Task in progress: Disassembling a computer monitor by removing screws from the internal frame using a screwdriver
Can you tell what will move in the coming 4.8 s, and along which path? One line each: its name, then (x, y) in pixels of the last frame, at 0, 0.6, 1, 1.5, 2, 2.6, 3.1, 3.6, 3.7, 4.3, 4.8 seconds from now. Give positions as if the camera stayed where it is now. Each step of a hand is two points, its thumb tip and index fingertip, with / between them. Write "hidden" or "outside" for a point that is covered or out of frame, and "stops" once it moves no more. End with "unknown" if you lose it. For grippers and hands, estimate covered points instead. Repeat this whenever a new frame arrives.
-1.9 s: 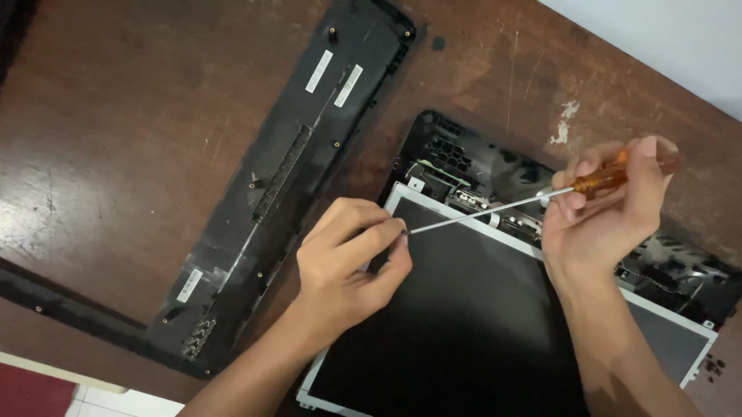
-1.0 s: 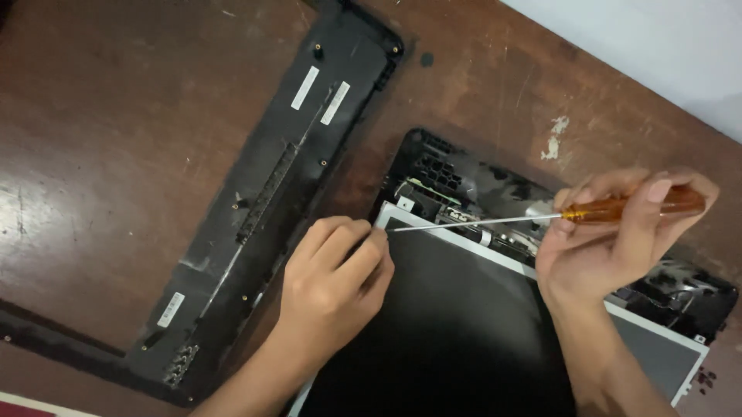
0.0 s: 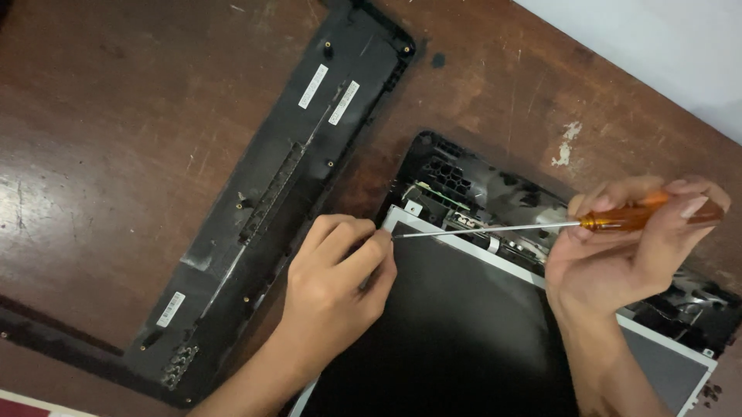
orange-handled screwdriver: (591, 221) (587, 222) (587, 222) (589, 227) (617, 284) (617, 325) (646, 252) (625, 250) (623, 249) (561, 246) (488, 189)
small black screw: (394, 236) (394, 236) (395, 238) (397, 237) (400, 247) (407, 255) (422, 221) (417, 214) (417, 216) hidden hidden
left hand: (387, 238)/(388, 246) (389, 236)/(387, 242) (387, 233)/(386, 248) (391, 237)/(389, 244) (392, 242)/(393, 243) (396, 253)/(398, 248) (404, 250)/(394, 222) (404, 245)/(395, 219) (404, 245)/(396, 220) (407, 224)/(413, 216) (409, 210)/(412, 216)
right hand: (676, 199)/(665, 193) (671, 200)/(663, 195) (667, 200)/(661, 194) (669, 209)/(673, 191) (486, 264)/(475, 249) (447, 254)/(456, 253) (473, 218)/(488, 213) (463, 213)/(474, 209) (459, 214)/(471, 211) (429, 224)/(437, 224) (407, 213)/(424, 217)

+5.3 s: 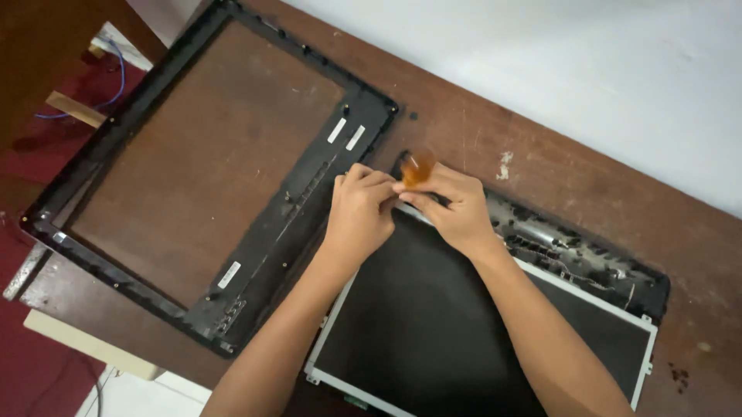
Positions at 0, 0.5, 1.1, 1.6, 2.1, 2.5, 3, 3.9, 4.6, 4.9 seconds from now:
orange-handled screwdriver: (412, 177) (446, 152) (422, 175) (432, 153) (427, 159) (448, 176) (433, 167) (412, 186) (414, 179) (425, 175)
left hand: (394, 200)/(398, 202) (397, 194)/(405, 198) (402, 194)/(412, 199) (403, 189)/(411, 193) (402, 188)/(412, 199) (394, 196)/(422, 200) (397, 198)/(407, 189) (403, 206)/(412, 201) (403, 202)/(410, 206) (415, 206)/(402, 212)
right hand: (399, 195)/(401, 188) (400, 185)/(402, 177) (398, 195)/(405, 190) (406, 183)/(405, 173) (433, 179)/(456, 135) (404, 179)/(450, 183) (429, 150)/(455, 137) (421, 190)/(396, 170) (432, 184)/(427, 180) (428, 173)/(426, 172)

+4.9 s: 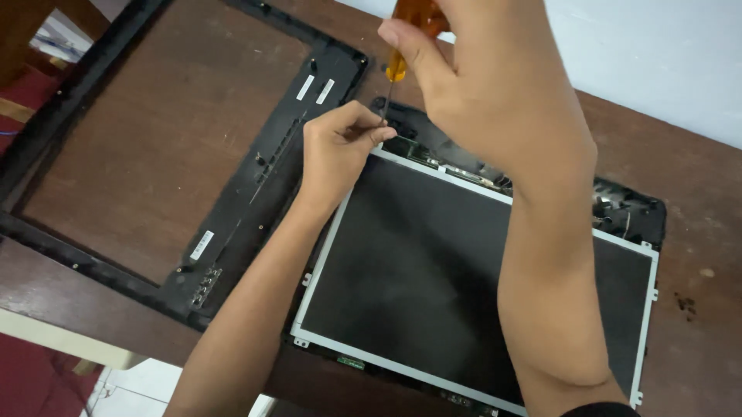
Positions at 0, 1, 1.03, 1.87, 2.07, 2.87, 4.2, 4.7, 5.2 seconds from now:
orange-handled screwdriver: (397, 70) (398, 110) (400, 109) (490, 42) (626, 149) outside outside outside (424, 37)
left hand: (394, 131)/(382, 137) (394, 140)/(381, 141) (393, 142)/(383, 137) (352, 154)/(363, 130) (374, 147)/(381, 144) (632, 383)/(647, 399) outside (320, 172)/(331, 163) (322, 162)/(335, 152)
right hand: (392, 27)/(389, 23) (377, 41)/outside (384, 34)/outside (531, 65)/(533, 77) unknown

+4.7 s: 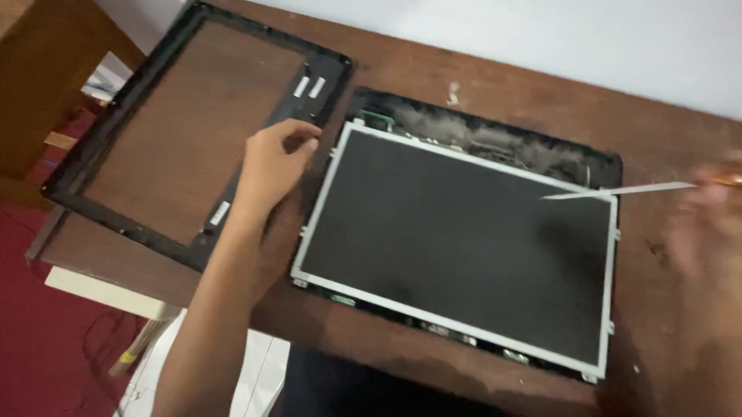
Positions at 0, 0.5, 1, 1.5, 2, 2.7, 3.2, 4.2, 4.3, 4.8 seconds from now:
orange-handled screwdriver: (713, 182) (382, 29) (365, 54) (333, 59) (334, 60) (334, 64) (329, 86) (345, 93) stops
left hand: (314, 145)/(323, 139) (317, 142)/(327, 133) (331, 147)/(331, 141) (329, 143)/(329, 139) (330, 144)/(330, 142) (328, 143)/(328, 141) (330, 139)/(333, 133) (337, 147)/(330, 138) (337, 144)/(335, 131) (336, 138)/(334, 130)
right hand: (680, 196)/(670, 224) (372, 37)/(369, 18) (356, 65)/(365, 24) (325, 84)/(320, 81) (327, 86)/(321, 82) (326, 88)/(318, 84) (317, 109)/(312, 109) (323, 122)/(326, 116) (323, 122)/(325, 119) (322, 118)/(319, 115)

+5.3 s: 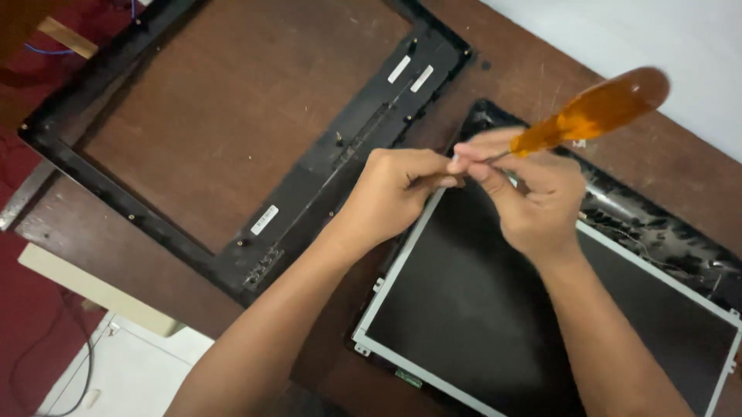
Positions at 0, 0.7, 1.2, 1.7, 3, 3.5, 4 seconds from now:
orange-handled screwdriver: (524, 144) (507, 139) (536, 117) outside hidden hidden outside
left hand: (457, 178)/(464, 173) (468, 182)/(454, 169) (433, 177)/(433, 183) (437, 181)/(441, 173) outside outside outside
right hand: (466, 162)/(463, 152) (461, 164)/(455, 151) (494, 148)/(475, 152) (689, 190)/(677, 170) unknown

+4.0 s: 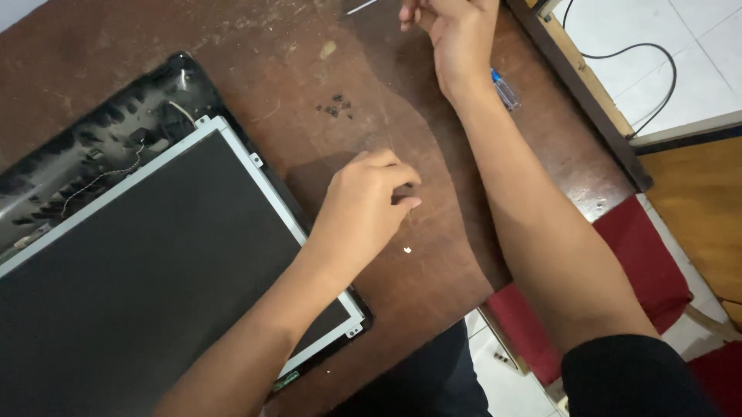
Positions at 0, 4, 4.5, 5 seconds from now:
orange-handled screwdriver: (366, 5) hidden outside (109, 157)
left hand: (415, 205)/(416, 186) (403, 206)/(406, 197) (426, 217)/(410, 184) (9, 397)/outside

